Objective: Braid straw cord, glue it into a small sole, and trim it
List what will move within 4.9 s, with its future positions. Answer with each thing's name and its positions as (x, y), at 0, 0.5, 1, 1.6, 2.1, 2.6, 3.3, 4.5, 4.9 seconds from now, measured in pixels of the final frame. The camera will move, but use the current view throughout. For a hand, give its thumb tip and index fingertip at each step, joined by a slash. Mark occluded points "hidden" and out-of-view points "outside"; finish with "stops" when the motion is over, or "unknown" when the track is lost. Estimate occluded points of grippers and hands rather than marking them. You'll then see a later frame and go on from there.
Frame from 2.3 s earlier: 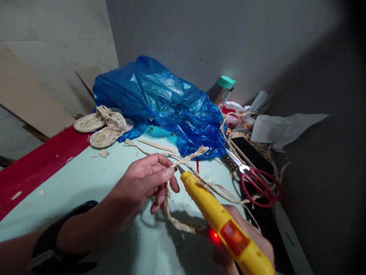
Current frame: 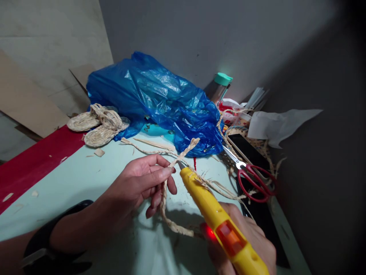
yellow hot glue gun: (218, 220) (214, 222) (244, 201) (212, 197) (185, 203) (190, 218) stops
braided straw cord: (164, 191) (165, 191) (161, 188) (122, 157) (140, 183) (177, 186) (168, 206) (163, 228) (168, 205)
left hand: (177, 166)/(171, 172) (175, 167)/(171, 171) (174, 164)/(168, 170) (148, 131)/(147, 139) (165, 161)/(161, 173) (177, 183)/(171, 197) (183, 186)/(183, 196) (192, 213)/(191, 197) (183, 200)/(190, 196)
right hand: (212, 224)/(210, 226) (208, 229)/(207, 231) (233, 211)/(217, 214) (211, 179)/(187, 200) (188, 210)/(182, 224) (212, 196)/(204, 189) (208, 231)/(187, 201) (207, 235)/(190, 202) (213, 212)/(203, 198)

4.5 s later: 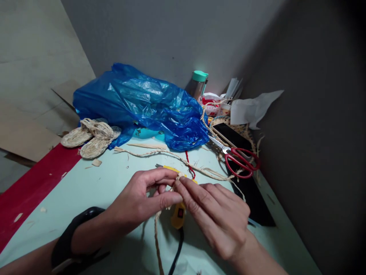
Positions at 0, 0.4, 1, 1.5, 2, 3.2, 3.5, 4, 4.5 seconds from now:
braided straw cord: (160, 210) (161, 192) (169, 191) (177, 187) (178, 189) (183, 179) (182, 184) (188, 180) (194, 180)
left hand: (182, 194)/(182, 184) (175, 186)/(182, 183) (171, 192)/(178, 177) (178, 188)/(182, 189) (177, 191)/(185, 187) (177, 193)/(180, 179) (174, 186)/(177, 186) (174, 183)/(179, 173) (175, 188)/(178, 191)
right hand: (194, 207)/(179, 185) (197, 189)/(186, 178) (185, 189)/(183, 190) (191, 182)/(192, 185) (185, 190)/(187, 191) (188, 182)/(191, 183) (184, 184)/(187, 185) (190, 181)/(195, 181) (193, 183)/(200, 183)

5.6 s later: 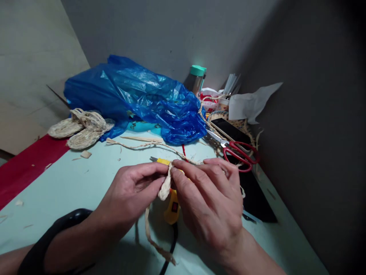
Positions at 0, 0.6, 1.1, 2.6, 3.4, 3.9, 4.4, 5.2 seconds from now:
braided straw cord: (166, 186) (169, 174) (170, 176) (179, 180) (177, 183) (165, 207) (165, 201) (173, 183)
left hand: (172, 177)/(183, 173) (175, 178)/(186, 175) (176, 176)/(181, 187) (183, 186)/(183, 198) (178, 189)/(168, 196) (175, 180)/(179, 189) (171, 178)/(184, 175) (177, 188)/(186, 164)
right hand: (181, 183)/(168, 171) (194, 181)/(175, 172) (207, 158)/(217, 146) (177, 178)/(170, 170) (183, 186)/(169, 183) (181, 203)/(168, 182) (183, 198)/(167, 176) (192, 175)/(184, 155)

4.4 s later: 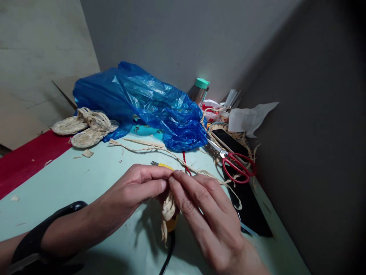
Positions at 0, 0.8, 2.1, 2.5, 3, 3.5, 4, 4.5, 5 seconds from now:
braided straw cord: (168, 206) (175, 189) (184, 182) (184, 187) (181, 179) (175, 170) (183, 180) (182, 174) (149, 163)
left hand: (175, 183)/(188, 182) (179, 194)/(188, 171) (179, 191)/(175, 216) (184, 191)/(184, 211) (178, 182)/(182, 188) (171, 163)/(169, 162) (180, 179)/(177, 178) (178, 177)/(178, 178) (159, 149)/(155, 143)
right hand: (186, 204)/(172, 182) (196, 182)/(190, 162) (193, 172)/(188, 170) (191, 173)/(188, 173) (191, 170)/(188, 171) (188, 173)/(187, 170) (195, 168)/(198, 172) (202, 168)/(201, 173) (165, 226)/(153, 229)

